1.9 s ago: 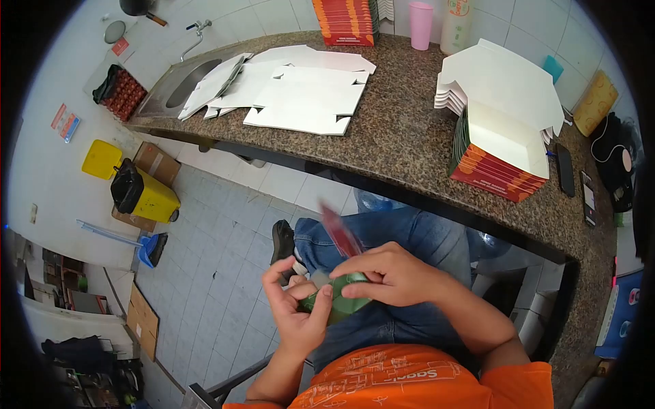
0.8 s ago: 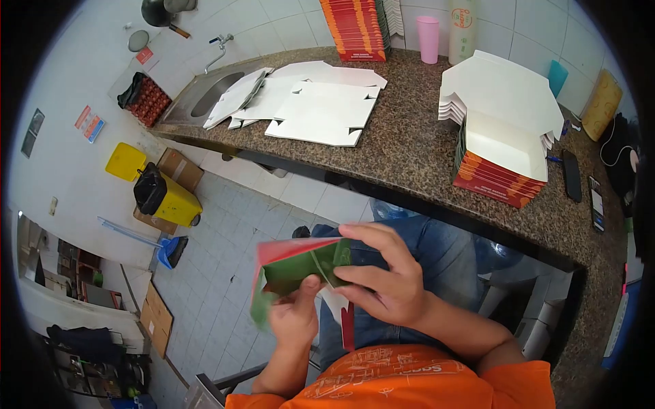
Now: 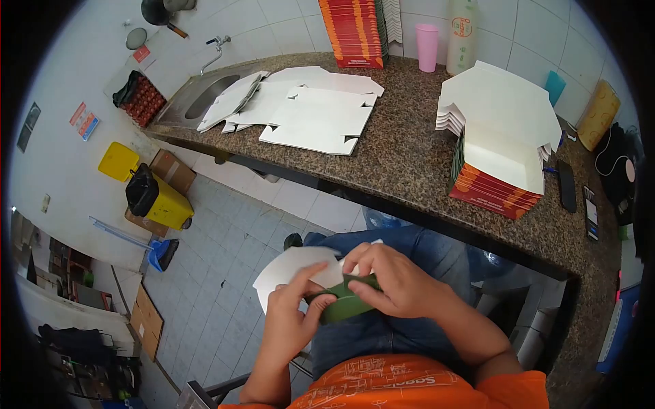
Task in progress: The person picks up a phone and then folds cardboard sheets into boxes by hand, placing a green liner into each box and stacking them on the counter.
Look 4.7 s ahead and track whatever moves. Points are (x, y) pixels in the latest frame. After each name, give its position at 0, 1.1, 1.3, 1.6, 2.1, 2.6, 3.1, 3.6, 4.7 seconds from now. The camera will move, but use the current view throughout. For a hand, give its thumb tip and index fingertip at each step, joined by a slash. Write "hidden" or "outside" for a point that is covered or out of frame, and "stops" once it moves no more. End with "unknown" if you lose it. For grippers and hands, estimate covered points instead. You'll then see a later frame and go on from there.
red and green cardboard box with white inside: (322, 284) (370, 294) (413, 239) (547, 104) (513, 127) (505, 135) (501, 141) stops
red and green cardboard box with white inside: (322, 113) (322, 113) (322, 113) (322, 113) (322, 113) (322, 113) (322, 113) (328, 107) (273, 278)
left hand: (333, 300)/(333, 283) (385, 350)/(350, 310) (418, 332)/(391, 251) (488, 146)/(462, 94) (461, 148)/(458, 129) (463, 155)/(472, 126) (452, 128)/(443, 117) (356, 114)/(342, 114) (317, 281)/(325, 263)
right hand: (354, 290)/(366, 271) (394, 266)/(401, 232) (475, 223)/(484, 198) (547, 138)/(548, 131) (531, 164)/(547, 150) (541, 154)/(541, 147) (524, 154)/(540, 155) (487, 240)/(496, 220) (326, 285)/(319, 247)

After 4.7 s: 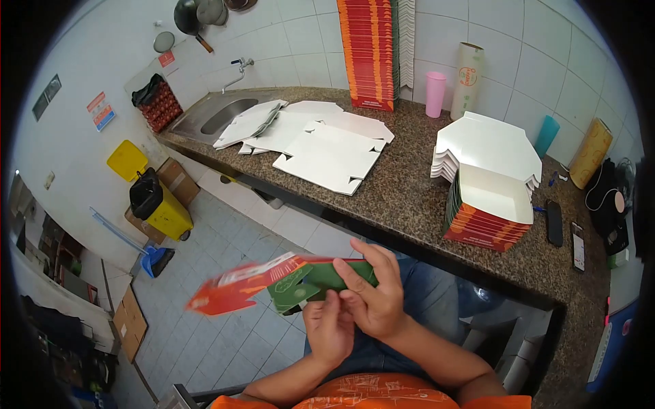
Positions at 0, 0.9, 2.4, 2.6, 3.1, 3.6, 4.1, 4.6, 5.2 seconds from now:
red and green cardboard box with white inside: (292, 283) (344, 308) (313, 281) (319, 285) (324, 304) (336, 292) (520, 280) (509, 160) (504, 173)
left hand: (326, 292)/(334, 278) (322, 310)/(305, 286) (315, 298)/(323, 294) (334, 309)/(337, 312) (339, 314)/(332, 284) (371, 321)/(343, 287) (453, 344)/(444, 279) (458, 188)/(459, 172) (461, 195)/(465, 173)
right hand: (335, 295)/(334, 261) (344, 314)/(339, 295) (341, 311)/(342, 302) (341, 316)/(347, 284) (352, 308)/(356, 299) (348, 295)/(347, 310) (511, 221)/(494, 202) (521, 192)/(534, 180) (530, 192)/(532, 185)

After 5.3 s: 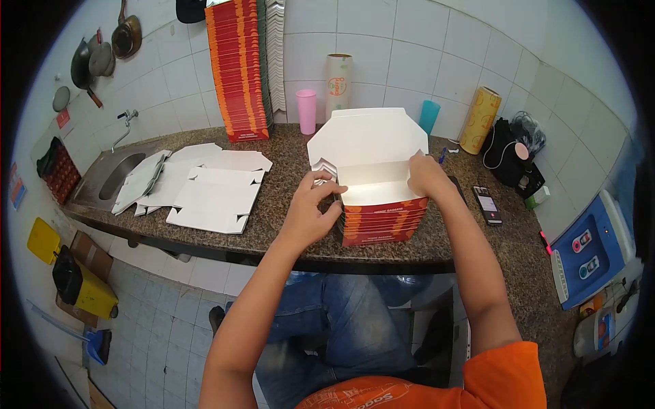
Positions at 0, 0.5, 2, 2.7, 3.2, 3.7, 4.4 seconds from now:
red and green cardboard box with white inside: (219, 191) (219, 191) (210, 277) (246, 308) (216, 291) (205, 310) (239, 318)
stack of flat white cardboard sheets: (215, 196) (215, 196) (241, 208) stops
left hand: (337, 206)/(341, 185) (266, 192)/(252, 184) (237, 306)/(230, 287) (245, 342)/(211, 328) (198, 344)/(149, 322) (215, 336)/(206, 318) (263, 357)/(266, 350)
right hand: (416, 177)/(416, 171) (407, 177)/(415, 174) (269, 296)/(255, 253) (255, 330)/(240, 305) (269, 294)/(264, 260) (250, 363)/(247, 345) (263, 349)/(241, 309)

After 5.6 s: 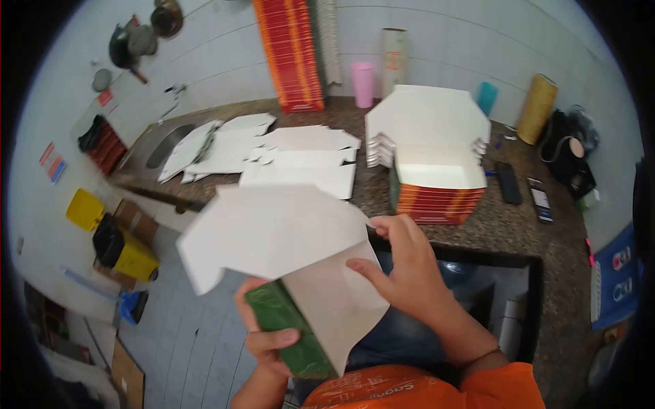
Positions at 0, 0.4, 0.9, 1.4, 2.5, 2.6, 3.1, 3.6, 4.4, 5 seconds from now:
red and green cardboard box with white inside: (302, 276) (456, 118) (440, 139) (435, 149) stops
red and green cardboard box with white inside: (304, 162) (304, 162) (304, 162) (304, 162) (297, 165) (296, 180) (270, 300) (322, 312) (327, 301) (290, 279)
left hand: (341, 356)/(296, 329) (439, 190)/(398, 113) (398, 171)/(389, 159) (395, 174)/(401, 162) (289, 154)/(297, 161) (280, 175)/(290, 170) (276, 309)/(279, 294) (295, 320)/(299, 310) (293, 319)/(250, 289) (282, 314)/(272, 296)
right hand: (358, 258)/(368, 242) (468, 146)/(472, 129) (469, 167)/(481, 149) (478, 156)/(476, 150) (395, 219)/(403, 159) (331, 279)/(317, 224) (293, 324)/(276, 294) (332, 307)/(318, 278) (341, 328)/(336, 282) (310, 345)/(310, 334)

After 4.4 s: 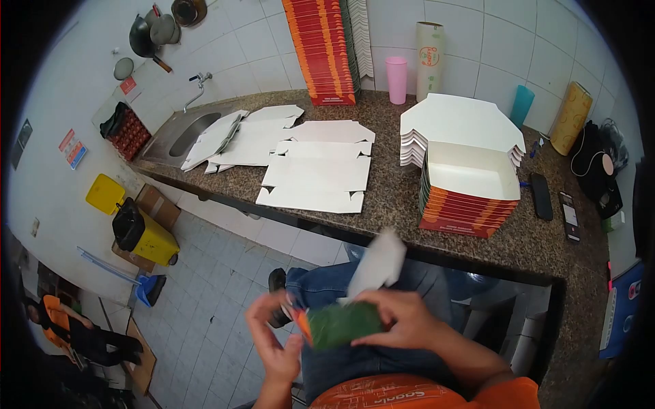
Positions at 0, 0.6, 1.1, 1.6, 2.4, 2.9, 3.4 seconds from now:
red and green cardboard box with white inside: (348, 312) (312, 287) (291, 308) (318, 301) (330, 297) (325, 334) (355, 283)
left hand: (311, 331)/(269, 295) (300, 324)/(291, 303) (287, 318)/(289, 305) (327, 341)/(331, 332) (348, 328)/(317, 301) (330, 381)/(305, 330) (332, 366)/(337, 279)
right hand: (360, 343)/(360, 295) (326, 357)/(327, 348) (322, 342)/(325, 327) (335, 344)/(336, 299) (339, 310)/(337, 319) (335, 314)/(333, 299) (413, 259)/(422, 229)

